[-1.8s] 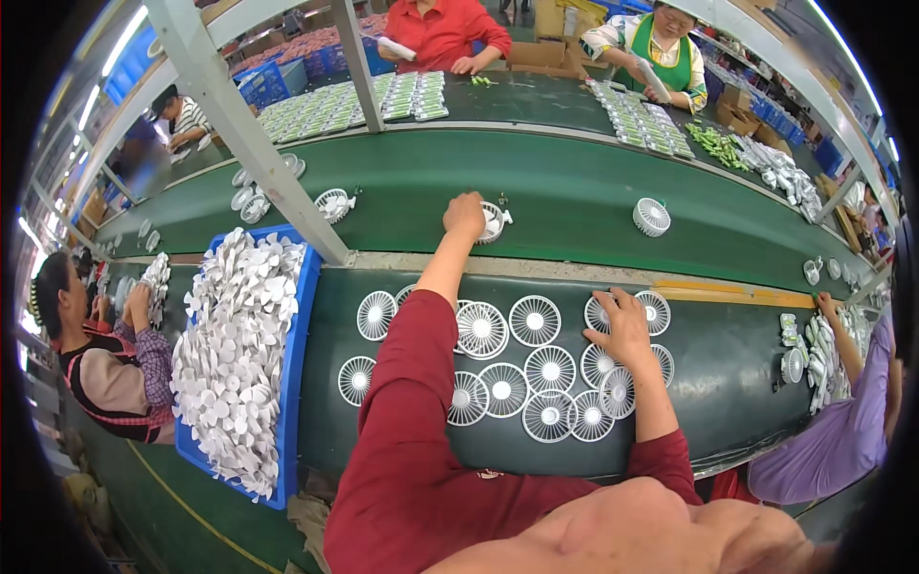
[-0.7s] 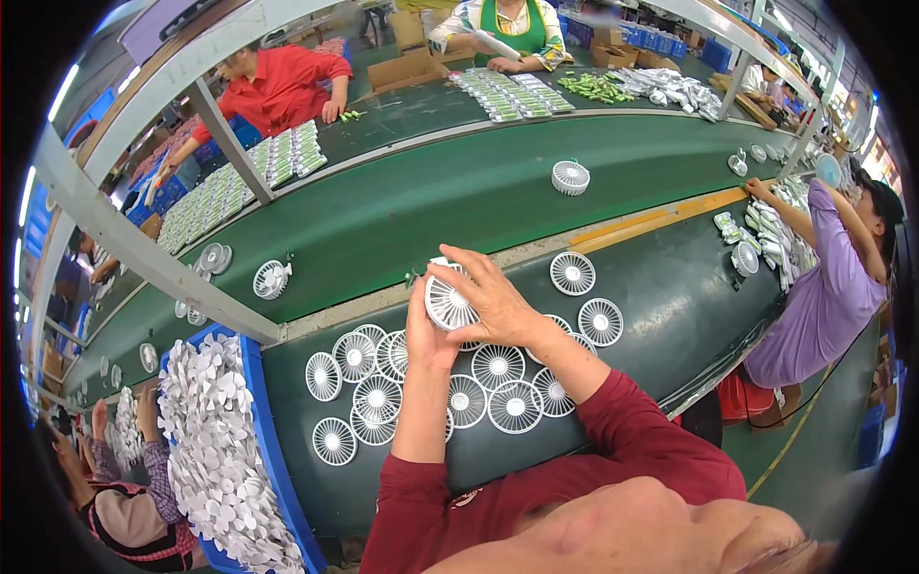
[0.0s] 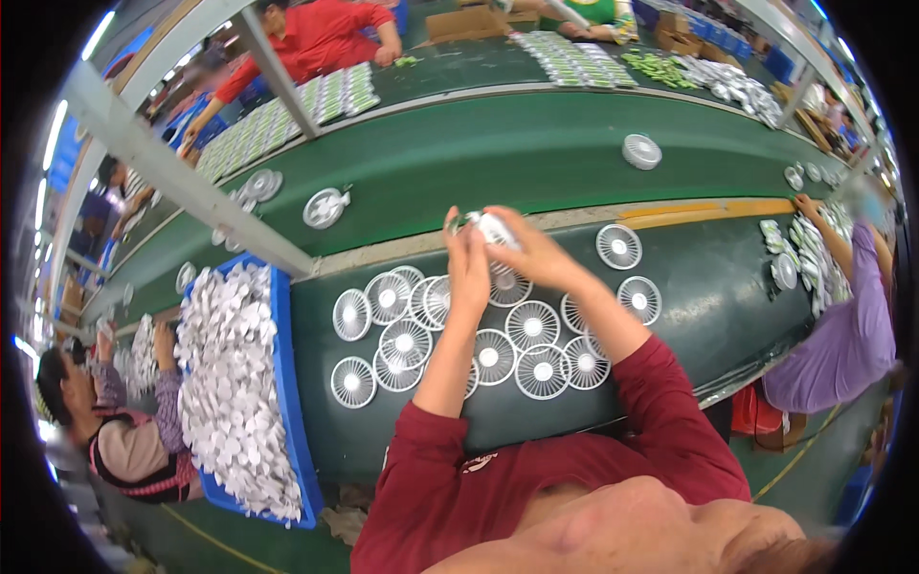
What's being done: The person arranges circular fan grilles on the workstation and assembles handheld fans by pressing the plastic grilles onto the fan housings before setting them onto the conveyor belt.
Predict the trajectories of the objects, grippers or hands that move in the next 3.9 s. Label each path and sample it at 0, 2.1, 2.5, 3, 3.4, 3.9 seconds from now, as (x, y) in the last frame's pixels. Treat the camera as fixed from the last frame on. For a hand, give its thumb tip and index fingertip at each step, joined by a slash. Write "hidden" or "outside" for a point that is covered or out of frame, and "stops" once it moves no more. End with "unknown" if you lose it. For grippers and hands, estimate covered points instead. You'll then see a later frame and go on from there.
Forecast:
white fan housing with blades: (488, 234) (612, 171) stops
white fan housing with blades: (324, 208) (474, 239) (464, 246) (548, 180) (575, 180) (575, 180)
white fan housing with blades: hidden (241, 241) (241, 241) (241, 241) (241, 241) (303, 204)
round white fan grille: (497, 230) (613, 168) stops
round white fan grille: (505, 283) (491, 228) (482, 237) (551, 177) (575, 177) (575, 177)
round white fan grille: (533, 326) (533, 326) (533, 326) (533, 326) (508, 280) (513, 278)
left hand: (473, 232)/(450, 209) (487, 230)/(475, 212) (482, 237)/(467, 219) (478, 225)/(463, 207) (367, 208)/(351, 195) (322, 206)/(293, 193)
right hand: (488, 244)/(491, 204) (501, 241)/(493, 201) (509, 238)/(485, 211) (540, 184)/(552, 152) (512, 310)/(498, 265) (515, 305)/(501, 270)

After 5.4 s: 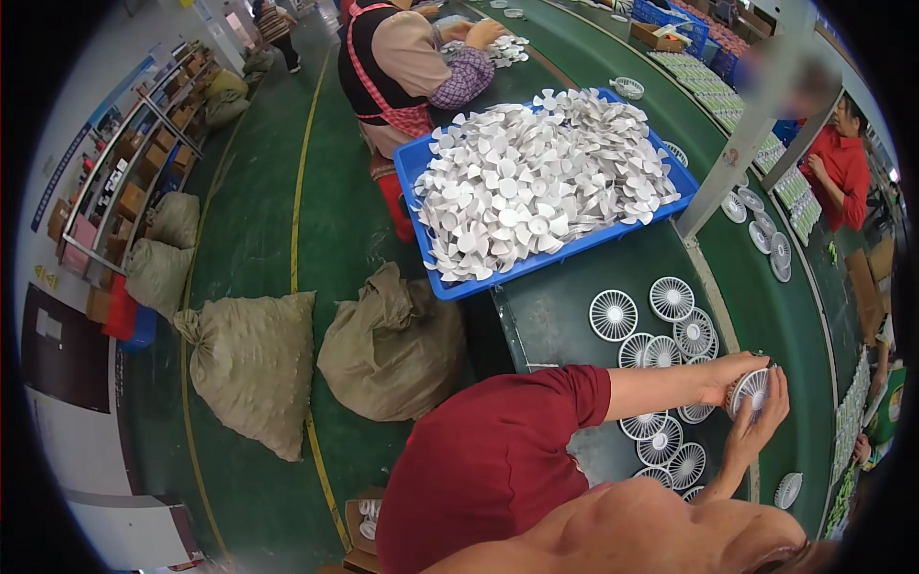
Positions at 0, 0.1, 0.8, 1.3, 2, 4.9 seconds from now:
white fan housing with blades: (747, 392) (747, 391) (763, 378) (782, 432) (802, 540) (802, 540)
round white fan grille: (751, 395) (750, 393) (765, 383) (783, 433) (803, 540) (803, 540)
left hand: (766, 358)/(766, 377) (763, 357)/(764, 374) (761, 359)/(766, 349) (724, 419)/(732, 409) (708, 411)/(718, 405) (702, 410)/(708, 410)
right hand: (753, 395)/(773, 372) (741, 399)/(773, 371) (748, 399)/(774, 370) (776, 426)/(797, 424) (743, 407)/(753, 409) (743, 405)/(753, 408)

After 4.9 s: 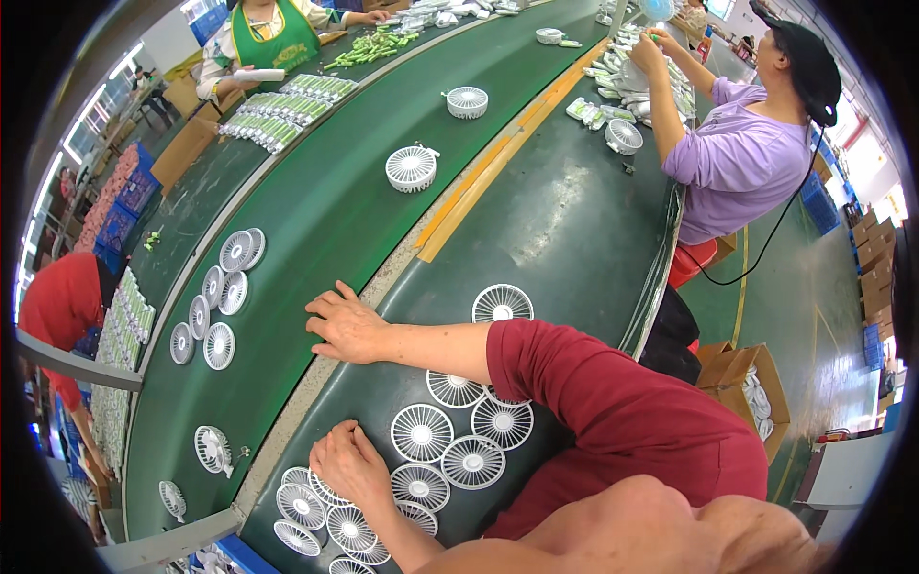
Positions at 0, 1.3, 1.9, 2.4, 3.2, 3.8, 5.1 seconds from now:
round white fan grille: (213, 287) (213, 287) (248, 245) (307, 314) (321, 408) stops
round white fan grille: (231, 293) (231, 293) (275, 251) (332, 316) (404, 352) stops
round white fan grille: (235, 251) (235, 251) (270, 217) (320, 295) (465, 366) stops
round white fan grille: (251, 248) (251, 248) (251, 248) (251, 248) (325, 280) (323, 352) (360, 394)
round white fan grille: (198, 317) (198, 317) (198, 317) (198, 317) (198, 317) (198, 317) (334, 295)
left hand: (354, 434)/(349, 427) (364, 424)/(361, 426) (362, 433)/(358, 431) (361, 435)/(357, 435) (358, 438)/(356, 437) (363, 432)/(358, 432) (336, 418)/(322, 403)
right hand: (318, 353)/(313, 330) (278, 274)/(257, 231) (257, 266)/(255, 239) (319, 321)/(316, 311) (323, 298)/(306, 284) (322, 362)/(303, 367) (358, 287)/(346, 280)

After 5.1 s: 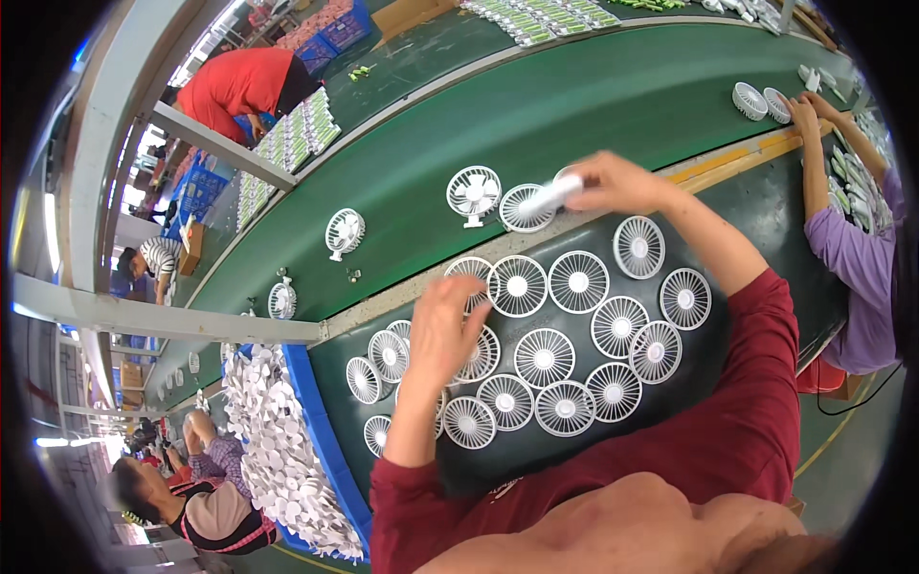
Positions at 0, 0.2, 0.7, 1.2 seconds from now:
white fan housing with blades: (474, 191) (494, 185) (495, 238) (428, 269)
round white fan grille: (550, 197) (574, 124) (536, 199) (524, 239)
left hand: (483, 303)/(479, 283) (481, 205)/(469, 172) (486, 215)/(483, 211) (430, 289)/(418, 261)
right hand: (570, 203)/(561, 190) (573, 145)/(576, 136) (545, 217)/(547, 205) (529, 252)/(517, 228)

